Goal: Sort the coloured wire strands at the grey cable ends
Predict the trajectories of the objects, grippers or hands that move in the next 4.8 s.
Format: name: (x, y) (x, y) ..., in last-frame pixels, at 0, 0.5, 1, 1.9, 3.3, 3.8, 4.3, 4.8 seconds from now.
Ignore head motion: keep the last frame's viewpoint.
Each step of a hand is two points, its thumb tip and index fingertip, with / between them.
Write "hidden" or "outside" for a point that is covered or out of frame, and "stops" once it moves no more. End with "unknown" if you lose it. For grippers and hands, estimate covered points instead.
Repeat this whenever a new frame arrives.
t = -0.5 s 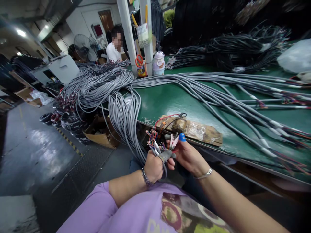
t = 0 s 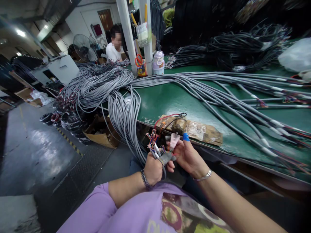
left hand: (172, 152)/(172, 158) (170, 149)/(170, 155) (172, 148)/(172, 156) (172, 156)/(172, 163) (174, 149)/(173, 155) (171, 152)/(171, 159) (170, 146)/(170, 152) (170, 148)/(171, 155)
right hand: (184, 133)/(171, 139) (182, 136)/(170, 143) (179, 134)/(167, 142) (177, 154)/(175, 155) (179, 134)/(169, 144) (185, 134)/(172, 141) unknown

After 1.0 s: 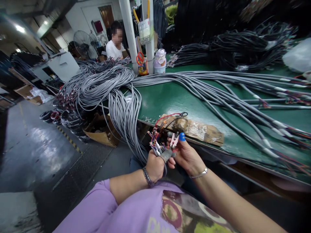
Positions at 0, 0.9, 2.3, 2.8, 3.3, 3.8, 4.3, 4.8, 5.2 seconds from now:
bunch of grey cables with coloured wire ends: (156, 148) (158, 151) (157, 147) (153, 150) (154, 146) (156, 147) (152, 150) (161, 156) (162, 161)
left hand: (172, 148)/(172, 156) (173, 156)/(172, 163) (175, 148)/(173, 155) (171, 152)/(171, 159) (171, 146)/(170, 152) (171, 147)/(171, 154) (168, 150)/(170, 155) (178, 166)/(178, 162) (179, 177)/(179, 171)
right hand: (180, 134)/(168, 142) (178, 153)/(175, 155) (180, 134)/(170, 144) (186, 134)/(173, 141) unknown

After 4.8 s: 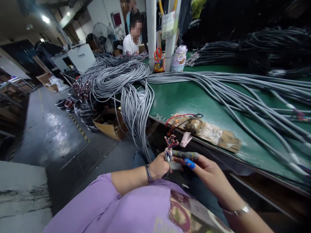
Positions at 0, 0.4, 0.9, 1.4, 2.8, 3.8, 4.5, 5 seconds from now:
bunch of grey cables with coloured wire ends: (169, 153) (170, 158) (153, 147) (151, 145) (168, 156) (162, 151) (161, 149) (165, 147)
left hand: (186, 165)/(186, 162) (186, 175)/(187, 170) (162, 146)/(169, 150) (162, 151)/(164, 153) (182, 170)/(172, 170) (176, 160)/(169, 163) (177, 160)/(168, 165) (182, 158)/(173, 164)
right hand: (185, 162)/(182, 158) (176, 162)/(176, 161) (182, 166)/(181, 165) (173, 165)/(177, 166) (173, 157)/(174, 159) (173, 155)/(174, 159) (177, 155)/(174, 158) (175, 154)/(177, 157)

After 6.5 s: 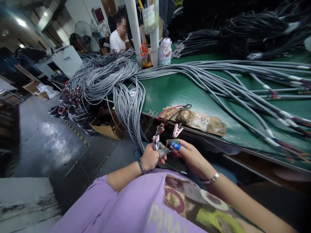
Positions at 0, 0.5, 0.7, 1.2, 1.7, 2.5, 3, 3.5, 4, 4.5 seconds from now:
bunch of grey cables with coloured wire ends: (156, 142) (159, 142) (160, 136) (161, 134) (161, 137) (162, 138) (159, 139) (158, 137) (162, 137) (159, 139)
left hand: (171, 147)/(165, 153) (175, 153)/(167, 156) (175, 146)/(168, 149) (176, 144)/(170, 145) (178, 145)/(170, 149) (179, 142)/(173, 148) (176, 143)/(169, 149) (174, 140)/(169, 146) (178, 142)/(172, 148) (176, 143)/(170, 149)
right hand: (171, 144)/(169, 146) (181, 135)/(181, 140) (184, 128)/(176, 136) (182, 124)/(172, 131) (186, 125)/(174, 133) (180, 123)/(174, 130) (182, 125)/(174, 130) (180, 128)/(175, 131) (181, 127)/(174, 131) (183, 125)/(175, 130)

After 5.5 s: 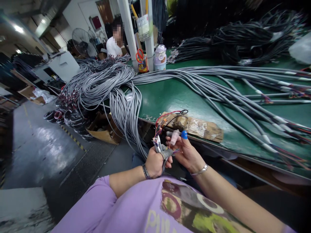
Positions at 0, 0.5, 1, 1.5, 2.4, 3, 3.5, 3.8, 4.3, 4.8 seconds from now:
bunch of grey cables with coloured wire ends: (157, 144) (156, 149) (159, 150) (158, 151) (151, 145) (154, 148) (155, 143) stops
left hand: (174, 147)/(169, 154) (171, 152)/(166, 159) (173, 156)/(168, 162) (174, 157)/(168, 163) (165, 149)/(162, 154) (168, 152)/(165, 159) (169, 152)/(164, 155) (172, 149)/(169, 153) (173, 151)/(170, 155) (172, 148)/(167, 152)
right hand: (183, 130)/(172, 137) (178, 149)/(172, 151) (170, 149)/(170, 154) (168, 153)/(170, 157) (173, 149)/(171, 153) (168, 151)/(171, 155) (181, 133)/(171, 138) (178, 131)/(172, 138) (180, 130)/(173, 137) (178, 133)/(173, 140)

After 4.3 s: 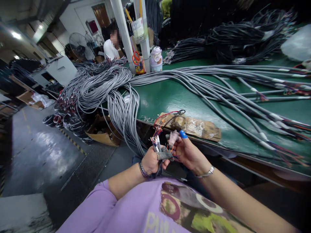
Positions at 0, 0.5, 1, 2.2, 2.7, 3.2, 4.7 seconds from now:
bunch of grey cables with coloured wire ends: (156, 144) (155, 143) (156, 143) (156, 145) (153, 149) (165, 157) (150, 150)
left hand: (172, 152)/(169, 156) (170, 149)/(166, 153) (172, 148)/(168, 153) (172, 148)/(168, 155) (168, 151)/(166, 157) (182, 170)/(176, 169) (165, 153)/(164, 157)
right hand: (178, 130)/(171, 138) (176, 133)/(172, 140) (179, 131)/(168, 139) (179, 131)/(170, 137) (179, 143)/(169, 148) (169, 160)/(168, 160) (170, 146)/(173, 152)

